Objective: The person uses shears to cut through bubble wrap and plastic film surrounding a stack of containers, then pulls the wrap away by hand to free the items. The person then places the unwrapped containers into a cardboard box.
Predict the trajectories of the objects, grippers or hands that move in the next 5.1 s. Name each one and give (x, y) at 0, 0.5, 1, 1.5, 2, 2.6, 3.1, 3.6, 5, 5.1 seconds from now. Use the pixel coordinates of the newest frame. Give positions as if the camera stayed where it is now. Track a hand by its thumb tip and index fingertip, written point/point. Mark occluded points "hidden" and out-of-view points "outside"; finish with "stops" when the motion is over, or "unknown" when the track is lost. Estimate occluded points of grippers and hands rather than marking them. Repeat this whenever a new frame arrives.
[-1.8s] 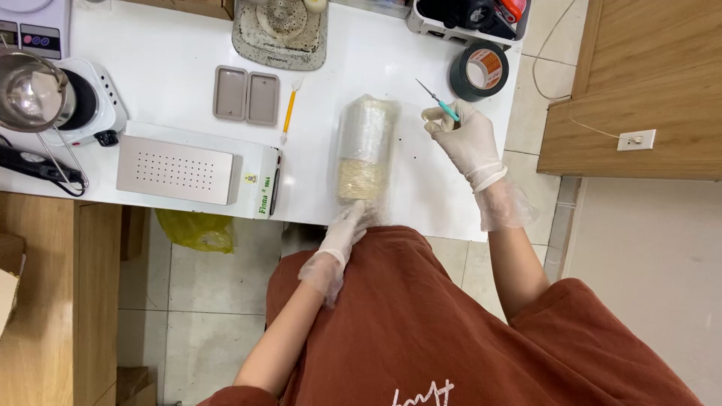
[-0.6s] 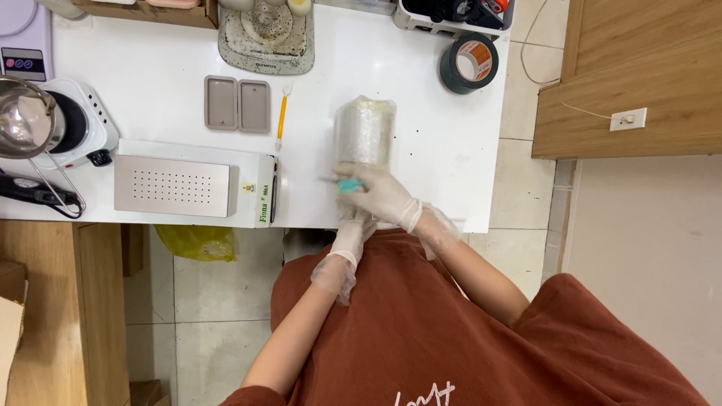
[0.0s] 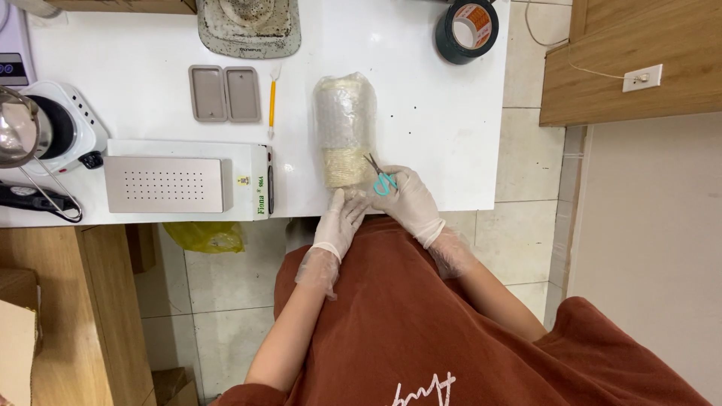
small teal-handled scissors: (381, 177) (387, 171) (382, 151) (354, 139) (375, 135) (352, 184) (359, 177) (357, 174) (358, 145) (365, 145)
sheet of bubble wrap: (345, 138) (329, 145) (324, 143) (326, 146) (326, 147) (331, 145) stops
stack of clear containers with gold lids: (344, 132) (326, 130) (323, 131) (324, 135) (324, 136) (331, 135) stops
left hand: (339, 190)/(352, 189) (301, 196)/(315, 195) (332, 195)/(338, 191) (345, 198)/(351, 197) (343, 199)/(351, 201) (353, 195)/(361, 203) (354, 197)/(360, 199) (354, 194)/(358, 199) (358, 177)/(316, 136) (357, 176)/(314, 136)
right hand: (371, 200)/(384, 177) (370, 195)/(387, 179) (376, 170)/(387, 176) (348, 161)/(366, 160) (358, 158)/(375, 164) (356, 182)/(352, 196) (360, 183)/(359, 196) (359, 182)/(354, 196) (359, 156)/(366, 137) (362, 155)/(370, 139)

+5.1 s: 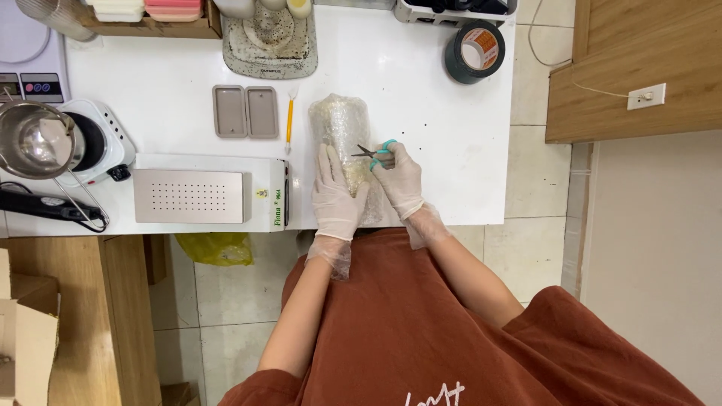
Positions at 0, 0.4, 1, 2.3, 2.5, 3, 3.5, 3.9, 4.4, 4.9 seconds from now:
small teal-handled scissors: (375, 155) (358, 157) (369, 150) (363, 189) (362, 186) (365, 182) stops
right hand: (371, 164)/(379, 149) (361, 168)/(367, 148) (365, 160)/(372, 145) (361, 198)/(373, 206) (363, 195)/(373, 206) (363, 193)/(373, 199) (367, 189)/(378, 198) (360, 188)/(376, 199) (361, 182)/(375, 201) (358, 184)/(368, 204)

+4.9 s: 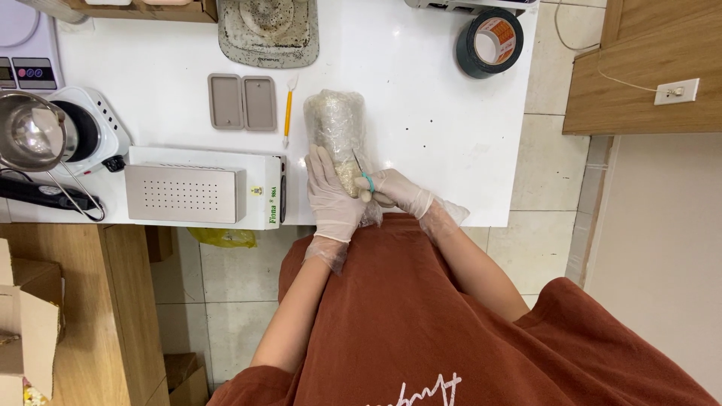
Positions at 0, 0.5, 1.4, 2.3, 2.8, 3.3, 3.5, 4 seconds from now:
small teal-handled scissors: (364, 174) (357, 149) (378, 136) (379, 104) (345, 94) (399, 97) (450, 116) (438, 218)
sheet of bubble wrap: (338, 149) (336, 148) (340, 148) (343, 149) (334, 164) (344, 135) (372, 105) (406, 123)
stack of clear containers with gold lids: (338, 143) (335, 137) (338, 138) (340, 138) (330, 145) (342, 124) (370, 98) (403, 120)
left hand: (369, 187)/(317, 150) (356, 162)/(310, 136) (361, 167)/(314, 136) (361, 167)/(316, 135) (347, 132)/(279, 92) (367, 147)/(299, 89) (402, 150)/(312, 64) (428, 163)/(340, 100)
right hand: (357, 179)/(367, 199) (352, 159)/(365, 139) (377, 143)/(384, 131) (375, 116)/(383, 104) (344, 109)/(351, 90) (391, 116)/(394, 102) (428, 124)/(442, 107) (442, 238)/(428, 263)

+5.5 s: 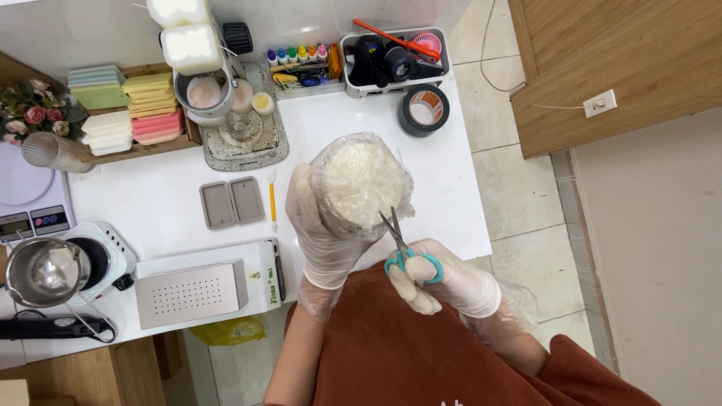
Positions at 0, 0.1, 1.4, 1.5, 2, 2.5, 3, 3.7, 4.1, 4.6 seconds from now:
small teal-handled scissors: (403, 248) (401, 247) (390, 203) (389, 202) (379, 198) (388, 197) (386, 216) (416, 161) (401, 157) (417, 186)
sheet of bubble wrap: (361, 187) (360, 187) (361, 206) (360, 207) (357, 211) (361, 213) (362, 210) (369, 202) (365, 211) (361, 213)
stack of clear containers with gold lids: (359, 185) (357, 185) (359, 202) (358, 202) (358, 205) (358, 205) (358, 205) (358, 205) (360, 209) (352, 211)
left hand: (395, 217)/(304, 190) (394, 217)/(304, 191) (383, 238)/(323, 185) (375, 230)/(326, 188) (358, 215)/(347, 211) (347, 220)/(344, 220) (350, 219)/(342, 199) (379, 228)/(316, 191) (369, 218)/(315, 159) (342, 203)/(329, 185)
right hand: (415, 260)/(413, 292) (413, 257)/(412, 291) (379, 221)/(383, 193) (374, 217)/(387, 193) (377, 214)/(384, 192) (378, 213)/(386, 198) (368, 231)/(385, 204) (402, 168)/(407, 166) (387, 167)/(401, 153) (412, 202)/(421, 180)

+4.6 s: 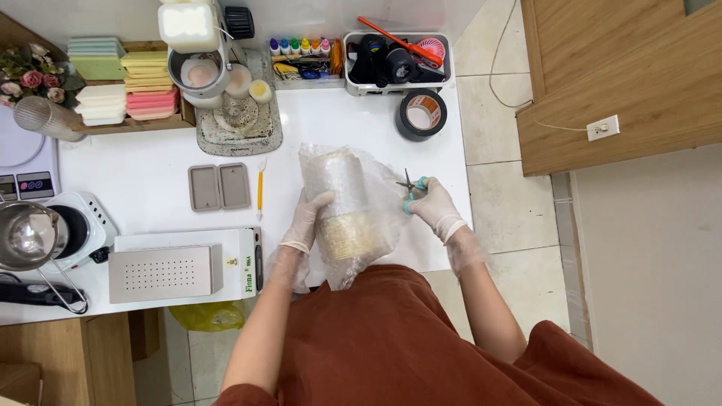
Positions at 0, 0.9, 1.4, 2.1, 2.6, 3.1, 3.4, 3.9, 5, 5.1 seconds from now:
small teal-handled scissors: (411, 188) (491, 176) (549, 184) (541, 181) (540, 180) (539, 185) (533, 185) (453, 192) (362, 203) (364, 212)
sheet of bubble wrap: (352, 210) (418, 218) (446, 208) (424, 208) (417, 211) (431, 214) (444, 220) (237, 286) (150, 333) (134, 350)
stack of clear containers with gold lids: (342, 206) (377, 211) (378, 217) (321, 219) (318, 188) (333, 201) stops
left hand: (332, 196)/(322, 178) (351, 197)/(348, 191) (385, 258)/(401, 204) (347, 237)/(285, 221) (344, 212)/(282, 187) (388, 246)/(349, 229) (403, 268)/(391, 246) (190, 389)/(189, 352) outside outside
right hand: (404, 203)/(416, 183) (468, 188)/(471, 163) (528, 185)/(533, 172) (521, 184)/(525, 170) (525, 183)/(527, 171) (520, 190)/(524, 186) (519, 191)/(519, 187) (441, 199)/(450, 200) (387, 191)/(393, 195) (397, 190)/(404, 192)

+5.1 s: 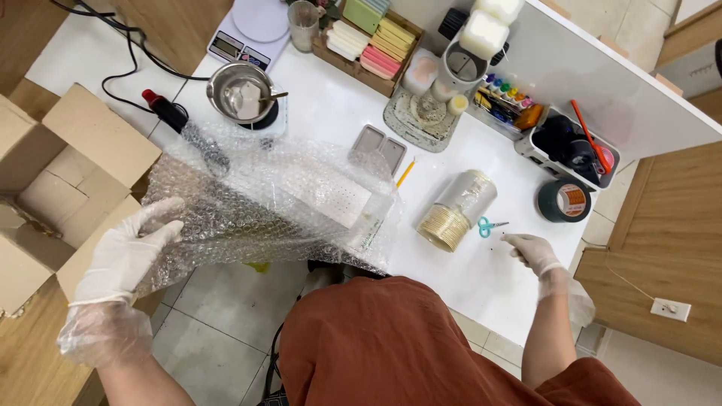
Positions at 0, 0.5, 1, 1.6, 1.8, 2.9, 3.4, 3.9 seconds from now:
sheet of bubble wrap: (271, 205) (299, 188) (358, 177) (392, 191) (384, 180) (432, 103) (412, 168) (384, 138)
left hand: (179, 231)/(180, 204) (227, 238)/(265, 224) (309, 199)/(271, 182) (357, 206)/(326, 186) (349, 200)/(358, 178) (249, 155)/(257, 134) (278, 114)/(286, 100) (208, 46)/(306, 81)
right hand: (506, 237)/(505, 242) (327, 191)/(308, 110) (392, 163)/(388, 160) (434, 173)/(419, 169) (444, 166)/(421, 164) (566, 136)/(585, 82) (519, 102)/(516, 119) (516, 28)/(504, 7)

